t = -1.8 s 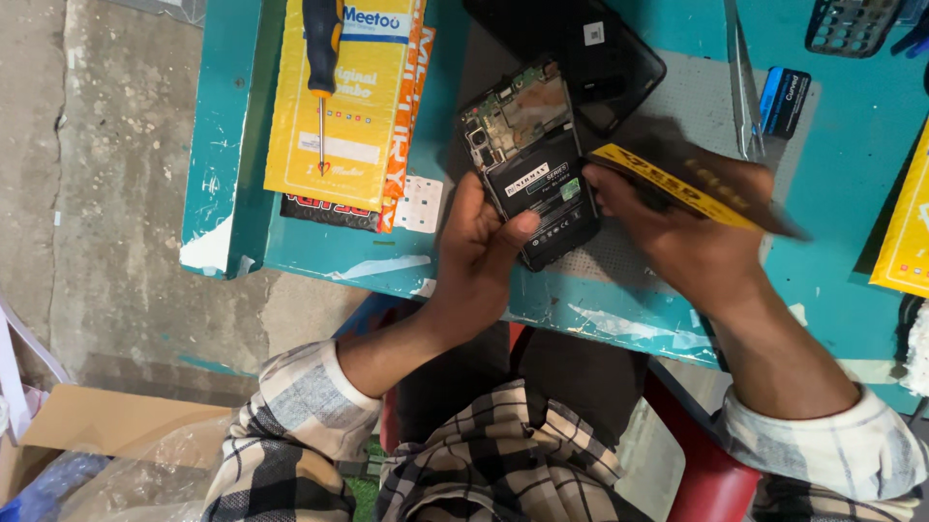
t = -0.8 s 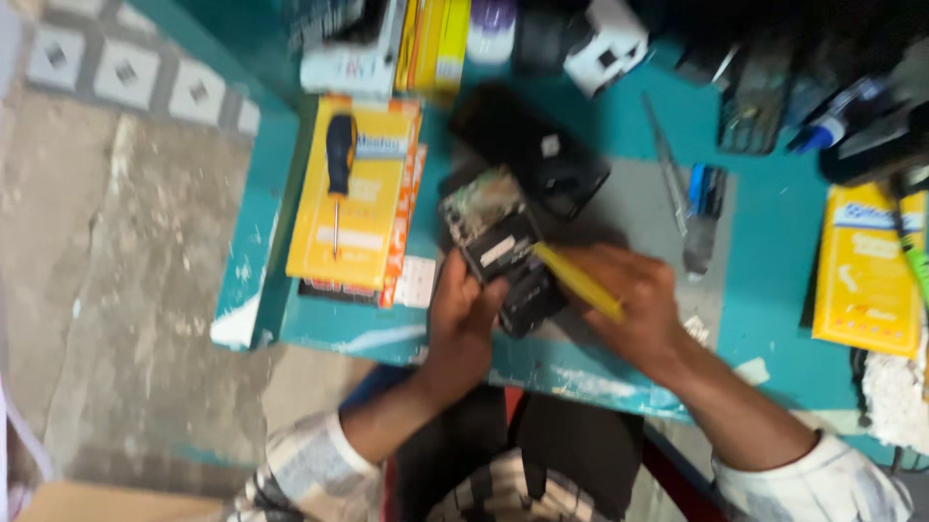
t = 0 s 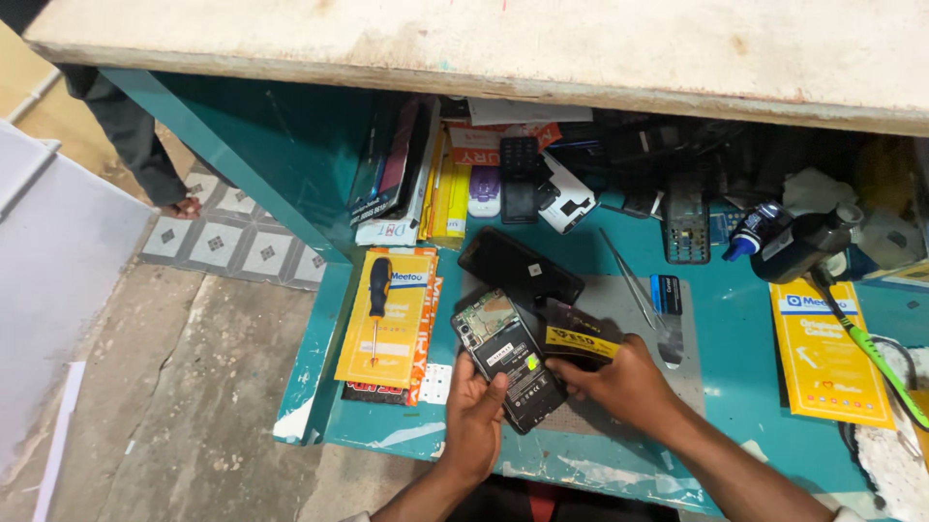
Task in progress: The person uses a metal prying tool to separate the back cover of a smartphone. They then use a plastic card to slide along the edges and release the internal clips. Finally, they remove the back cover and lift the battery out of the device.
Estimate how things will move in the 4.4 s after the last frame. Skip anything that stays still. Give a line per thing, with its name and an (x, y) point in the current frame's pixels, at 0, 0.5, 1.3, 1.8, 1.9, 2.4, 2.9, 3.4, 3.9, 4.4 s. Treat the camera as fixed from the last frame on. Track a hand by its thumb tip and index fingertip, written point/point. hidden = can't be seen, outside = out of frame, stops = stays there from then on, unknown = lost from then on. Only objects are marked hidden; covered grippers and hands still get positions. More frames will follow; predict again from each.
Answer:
opened smartphone: (508, 360) (529, 328) (553, 292) (540, 289) (539, 286) (540, 286) (537, 286) (539, 288) (550, 293) (564, 306)
black phone battery: (517, 376) (535, 344) (558, 312) (547, 309) (546, 306) (546, 305) (545, 303) (548, 305) (557, 313) (567, 326)
black and yellow tempered glass card: (581, 336) (621, 308) (645, 292) (635, 297) (641, 297) (648, 290) (650, 271) (649, 279) (659, 274) (678, 273)
left hand: (504, 375)/(493, 333) (491, 309)/(553, 311) (507, 268)/(578, 275) (494, 270)/(566, 272) (492, 269)/(565, 269) (490, 271)/(569, 274) (488, 266)/(563, 266) (490, 269)/(567, 268) (502, 273)/(574, 274) (519, 280)/(597, 302)
right hand: (553, 368)/(559, 364) (570, 341)/(573, 325) (589, 310)/(599, 309) (583, 327)/(592, 322) (584, 325)/(594, 320) (583, 324)/(593, 315) (603, 310)/(604, 321) (600, 315)/(603, 325) (601, 310)/(607, 320) (611, 305)/(617, 313)

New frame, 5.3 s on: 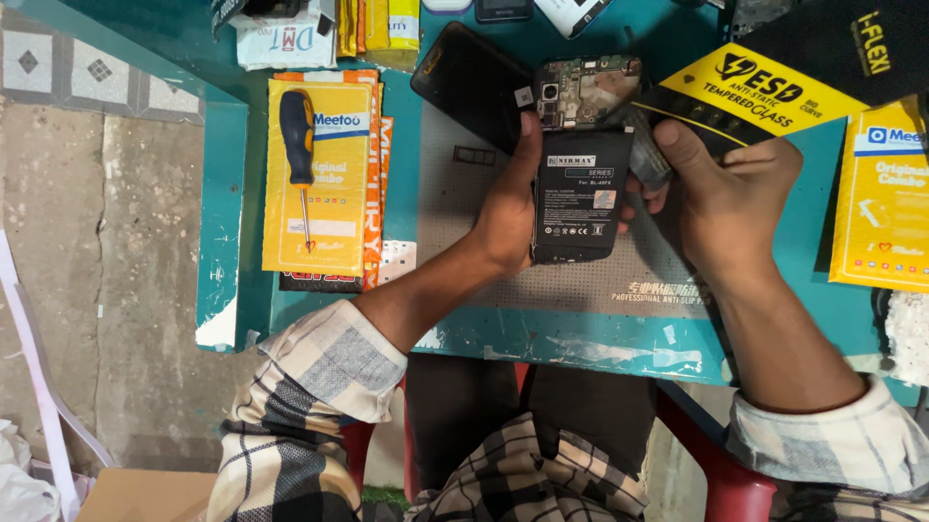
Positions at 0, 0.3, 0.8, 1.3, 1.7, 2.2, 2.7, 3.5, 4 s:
opened smartphone: (582, 158) (580, 155) (575, 147) (566, 142) (556, 137) (548, 135) (551, 133) (558, 132) (564, 136)
black phone battery: (581, 191) (577, 189) (576, 186) (682, 170) (750, 183) (791, 212) (772, 230) stops
black and yellow tempered glass card: (777, 81) (765, 80) (742, 90) (838, 53) (863, 64) (891, 95) (888, 103) (796, 177) (780, 181)
left hand: (519, 119)/(624, 149) (526, 123)/(623, 148) (510, 116)/(608, 140) (497, 117)/(610, 120) (483, 111)/(604, 117) (475, 112)/(599, 119) (482, 108)/(602, 116) (489, 108)/(606, 116) (494, 109)/(609, 125)
right hand: (662, 127)/(664, 144) (643, 140)/(652, 146) (614, 171)/(626, 144) (747, 133)/(764, 118) (779, 154)/(797, 112) (807, 184)/(819, 133) (798, 182)/(806, 130) (806, 176)/(816, 151) (762, 155)/(778, 143)

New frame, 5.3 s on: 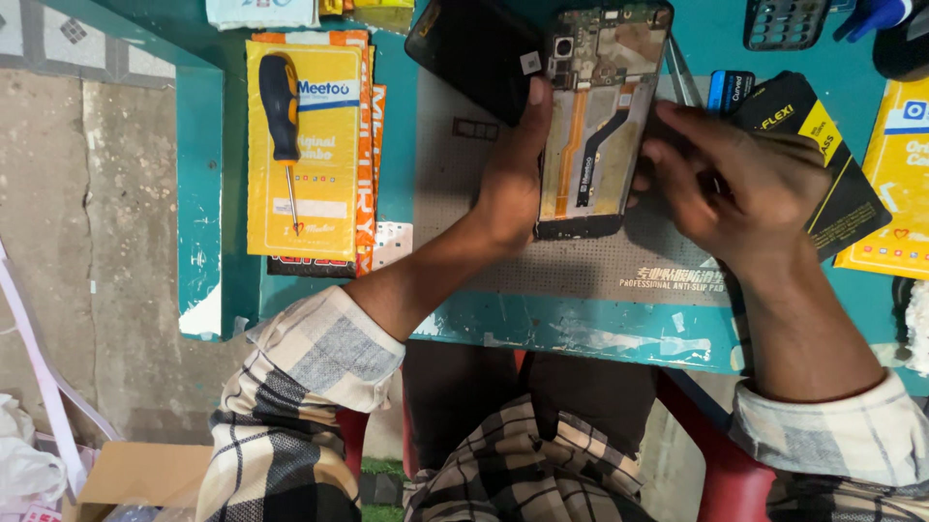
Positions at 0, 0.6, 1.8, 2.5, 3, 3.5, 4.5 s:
opened smartphone: (599, 120) (613, 137) (617, 145) (619, 148) (619, 149) (621, 148) (569, 108)
left hand: (531, 95)/(632, 115) (547, 110)/(640, 133) (560, 126)/(639, 148) (561, 129)/(640, 155) (561, 129)/(642, 152) (556, 124)/(644, 147) (488, 67)/(595, 71)
right hand: (653, 136)/(668, 101) (655, 126)/(684, 104) (659, 128)/(675, 116) (660, 126)/(681, 117) (659, 128)/(682, 119) (661, 125)/(685, 123) (600, 223)/(612, 181)

